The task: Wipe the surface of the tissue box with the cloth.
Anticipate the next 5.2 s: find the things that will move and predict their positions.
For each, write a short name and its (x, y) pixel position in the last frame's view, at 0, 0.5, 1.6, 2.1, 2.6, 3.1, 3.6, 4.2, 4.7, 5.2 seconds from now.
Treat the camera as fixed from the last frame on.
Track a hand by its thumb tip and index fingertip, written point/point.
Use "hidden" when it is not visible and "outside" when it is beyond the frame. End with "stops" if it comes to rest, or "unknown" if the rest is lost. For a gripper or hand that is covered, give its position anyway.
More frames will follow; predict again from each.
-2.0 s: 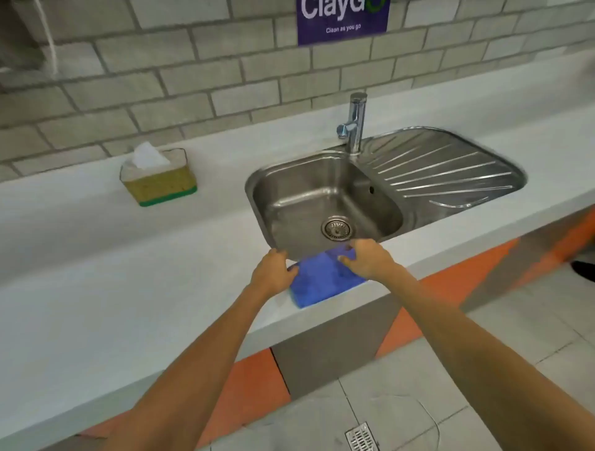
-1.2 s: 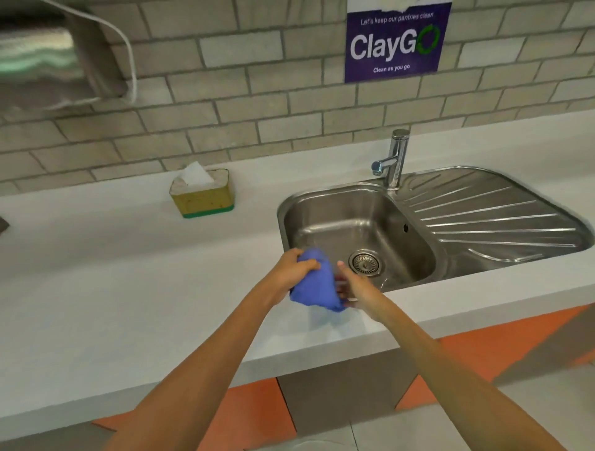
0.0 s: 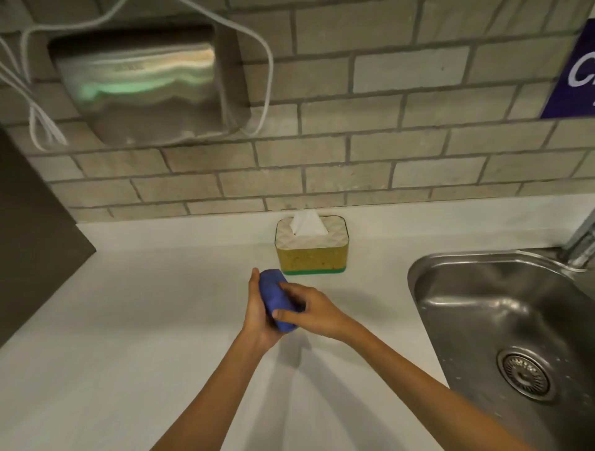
blue cloth: (277, 298) (264, 263) (259, 301) (261, 291) (281, 271) (289, 270) (294, 296) (305, 288) (302, 291) (310, 289)
yellow-green tissue box: (312, 245) (312, 245) (313, 303) (316, 298) (321, 295) (322, 295) (318, 295) (319, 295) (317, 294) (315, 291)
left hand: (258, 268)/(297, 282) (263, 242)/(263, 252) (266, 269)/(267, 285) (268, 263)/(269, 277) (285, 266)/(267, 252) (301, 267)/(282, 251) (311, 297)/(303, 283) (325, 296)/(319, 274) (320, 297)/(314, 277) (326, 294)/(318, 276)
right hand: (272, 313)/(276, 287) (349, 251)/(355, 242) (353, 291)/(364, 285) (349, 274)/(358, 263) (337, 269)/(350, 261) (341, 270)/(353, 262) (341, 272)/(354, 262) (338, 273)/(352, 270) (341, 271)/(350, 272) (338, 268)/(341, 280)

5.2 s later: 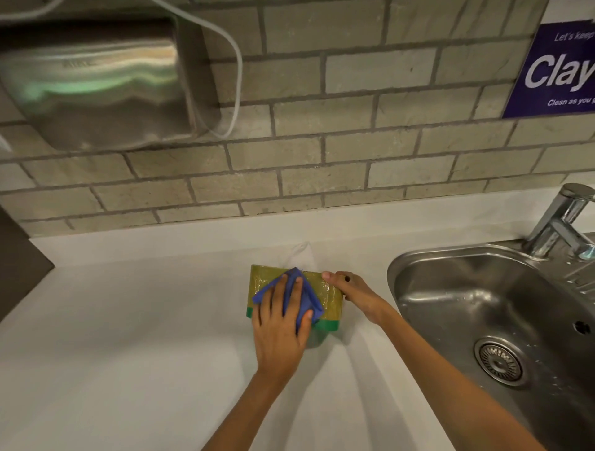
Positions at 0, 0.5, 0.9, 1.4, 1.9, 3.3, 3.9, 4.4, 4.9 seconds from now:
blue cloth: (290, 296) (283, 301) (305, 301) (272, 299) (285, 290) (250, 309) (251, 315) (251, 297) (278, 289)
yellow-green tissue box: (296, 297) (294, 296) (294, 289) (295, 290) (292, 284) (299, 292) (302, 296) (308, 303) (310, 298)
left hand: (306, 299)/(298, 281) (299, 303)/(289, 285) (327, 304)/(316, 286) (276, 300)/(269, 280) (283, 289)/(268, 273) (262, 293)/(252, 287) (254, 286)/(251, 286) (251, 270)/(253, 278) (293, 292)/(285, 278)
right hand: (318, 272)/(322, 284) (317, 273)/(325, 286) (318, 271)/(332, 287) (316, 271)/(326, 283) (295, 274)/(329, 261) (341, 294)/(355, 273) (339, 286)/(338, 284) (344, 276)/(346, 280) (334, 277)/(325, 280)

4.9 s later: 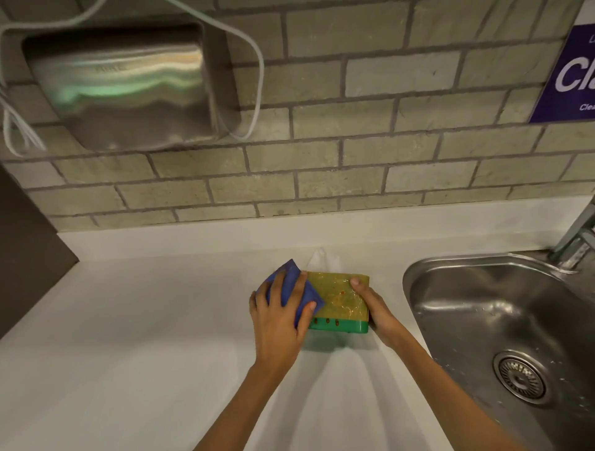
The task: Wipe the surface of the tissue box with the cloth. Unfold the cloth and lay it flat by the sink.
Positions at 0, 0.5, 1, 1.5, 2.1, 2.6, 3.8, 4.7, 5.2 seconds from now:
blue cloth: (293, 291) (297, 291) (304, 299) (308, 297) (305, 284) (327, 304) (296, 290) (262, 317) (297, 393)
yellow-green tissue box: (324, 301) (323, 300) (320, 297) (320, 297) (321, 294) (317, 292) (324, 284) (311, 295) (311, 298)
left hand: (308, 295)/(300, 281) (316, 295)/(308, 284) (318, 298)/(308, 289) (323, 296)/(309, 291) (315, 273)/(302, 270) (344, 305)/(326, 291) (309, 275)/(285, 273) (260, 294)/(265, 308) (263, 353)/(318, 375)
right hand: (349, 281)/(340, 284) (349, 279)/(342, 283) (348, 279)/(343, 282) (345, 281)/(344, 284) (345, 281)/(347, 283) (349, 279)/(336, 286) (343, 280)/(359, 274) (305, 338)/(323, 314) (315, 371)/(323, 396)

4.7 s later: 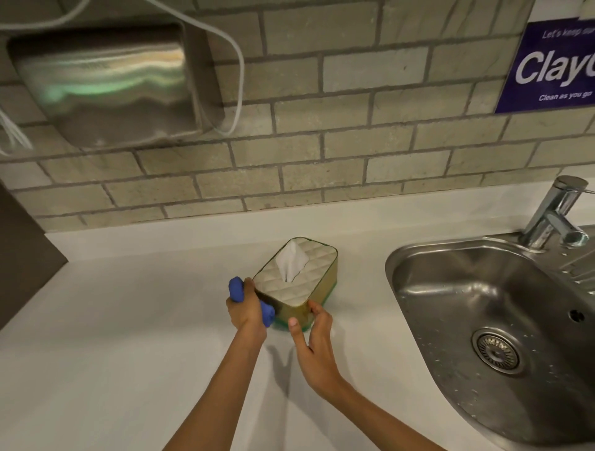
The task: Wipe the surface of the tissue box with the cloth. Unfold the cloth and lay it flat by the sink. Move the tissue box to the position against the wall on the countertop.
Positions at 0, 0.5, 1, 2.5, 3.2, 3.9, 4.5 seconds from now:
blue cloth: (251, 302) (285, 367) (366, 384) outside outside hidden hidden
yellow-green tissue box: (297, 281) (297, 284) (297, 284) (297, 284) (297, 284) (294, 271) (295, 246)
left hand: (249, 281)/(254, 294) (252, 333)/(303, 348) (330, 364)/(363, 369) outside/(470, 410) (330, 313)/(329, 313) (262, 268)/(270, 278) (271, 245)/(261, 241)
right hand: (291, 318)/(308, 297) (301, 346)/(309, 370) (387, 354)/(390, 360) outside (399, 294)/(394, 296) (335, 257)/(347, 251) (321, 241)/(328, 237)

